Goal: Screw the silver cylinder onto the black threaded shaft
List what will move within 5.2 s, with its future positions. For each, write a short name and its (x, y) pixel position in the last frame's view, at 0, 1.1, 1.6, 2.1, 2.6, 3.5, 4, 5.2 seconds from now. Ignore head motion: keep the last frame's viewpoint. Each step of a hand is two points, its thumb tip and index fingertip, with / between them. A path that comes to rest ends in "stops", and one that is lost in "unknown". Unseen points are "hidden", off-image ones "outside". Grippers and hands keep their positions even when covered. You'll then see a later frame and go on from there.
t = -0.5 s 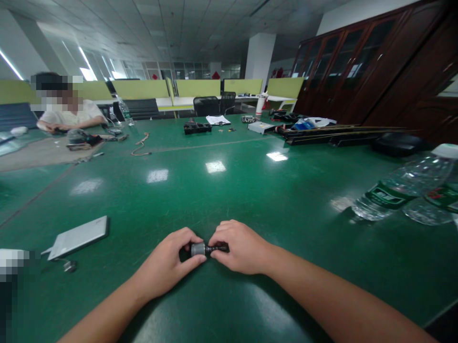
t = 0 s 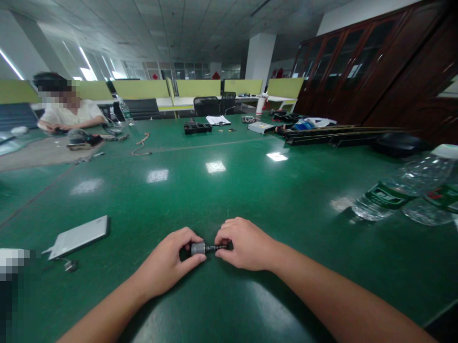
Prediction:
black coil spring: (222, 247) (219, 247) (218, 249) (217, 248) (220, 247) (234, 241) (216, 246) (218, 248)
right hand: (217, 254)/(217, 250) (215, 254)/(209, 250) (213, 255)/(208, 251) (212, 254)/(209, 250) (215, 254)/(214, 251) (229, 249)/(226, 246) (208, 253)/(205, 250) (212, 255)/(207, 251)

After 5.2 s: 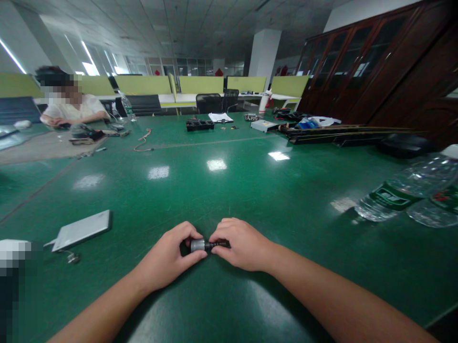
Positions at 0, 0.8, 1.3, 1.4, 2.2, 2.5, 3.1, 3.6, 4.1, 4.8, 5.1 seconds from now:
black coil spring: (219, 244) (237, 236) (215, 243) (217, 242) (215, 244) (216, 245) (219, 244) (225, 243) (235, 236) (214, 243) (216, 244)
right hand: (213, 251)/(209, 247) (236, 243)/(231, 240) (209, 249)/(204, 245) (208, 249)/(205, 245) (208, 250)/(204, 247) (209, 253)/(204, 248) (214, 252)/(208, 248) (219, 251)/(214, 248) (232, 244)/(227, 242) (207, 252)/(203, 243) (206, 252)/(203, 247)

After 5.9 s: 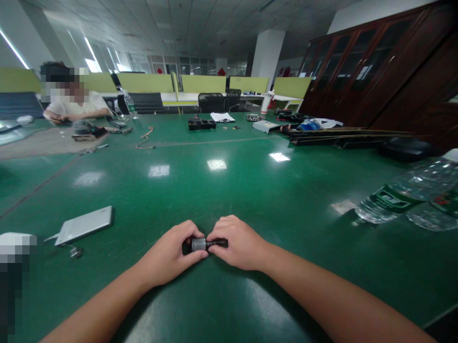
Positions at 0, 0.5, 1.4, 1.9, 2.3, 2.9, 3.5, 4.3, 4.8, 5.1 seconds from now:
black coil spring: (218, 243) (218, 242) (221, 242) (224, 241) (231, 238) (232, 235) (219, 241) stops
right hand: (209, 250)/(206, 245) (211, 250)/(207, 246) (214, 250)/(211, 247) (220, 250)/(216, 246) (228, 246)/(223, 243) (225, 247)/(221, 241) (212, 248)/(207, 243) stops

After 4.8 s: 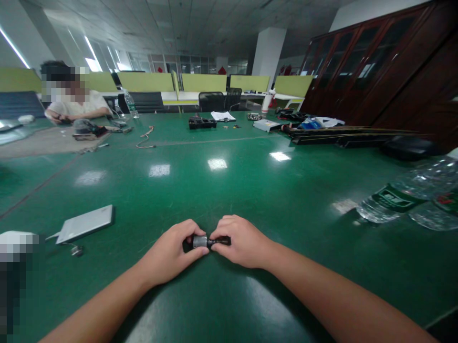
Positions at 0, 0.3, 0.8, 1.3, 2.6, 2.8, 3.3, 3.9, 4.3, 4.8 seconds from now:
black coil spring: (220, 240) (222, 240) (229, 239) (234, 237) (219, 244) (221, 243) (221, 243) (230, 241) (235, 241) (218, 244)
right hand: (213, 248)/(209, 244) (215, 247)/(211, 244) (224, 246)/(222, 244) (227, 247)/(223, 244) (214, 251)/(209, 248) (216, 250)/(211, 248) (218, 250)/(214, 247) (227, 252)/(224, 248) (234, 250)/(231, 246) (210, 254)/(207, 246)

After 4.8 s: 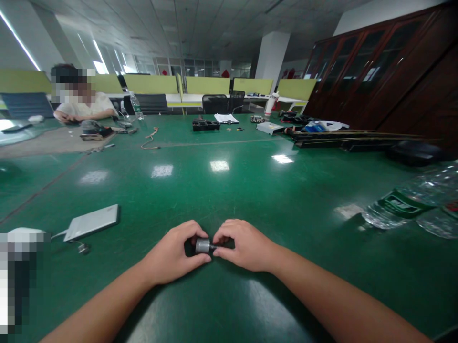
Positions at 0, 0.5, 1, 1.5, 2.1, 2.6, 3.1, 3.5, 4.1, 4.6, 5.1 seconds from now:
black coil spring: (223, 245) (222, 245) (222, 245) (224, 245) (227, 243) (241, 240) (236, 240) (224, 242) (223, 246) (226, 245) (230, 245)
right hand: (215, 255)/(213, 247) (215, 254)/(212, 248) (215, 253)/(211, 247) (218, 252)/(214, 248) (222, 251)/(219, 246) (235, 248)/(233, 244) (229, 249)/(226, 243) (215, 249)/(212, 246) (216, 253)/(212, 249) (220, 253)/(217, 249) (225, 252)/(222, 249)

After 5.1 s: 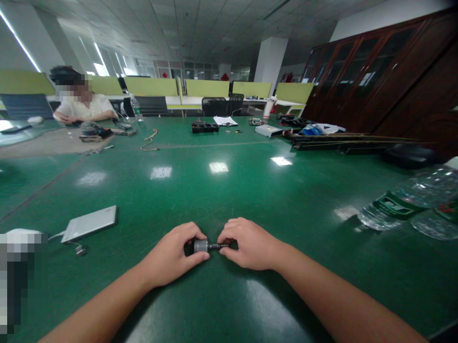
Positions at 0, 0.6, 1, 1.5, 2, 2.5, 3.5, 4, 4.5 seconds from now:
black coil spring: (228, 245) (235, 241) (238, 240) (220, 245) (220, 245) (220, 247) (223, 246) (229, 246) (239, 239)
right hand: (222, 252)/(219, 249) (231, 248)/(229, 247) (233, 246)/(231, 245) (214, 252)/(211, 247) (212, 252)/(208, 247) (213, 254)/(210, 250) (217, 254)/(213, 249) (223, 254)/(220, 251) (237, 247)/(232, 244)

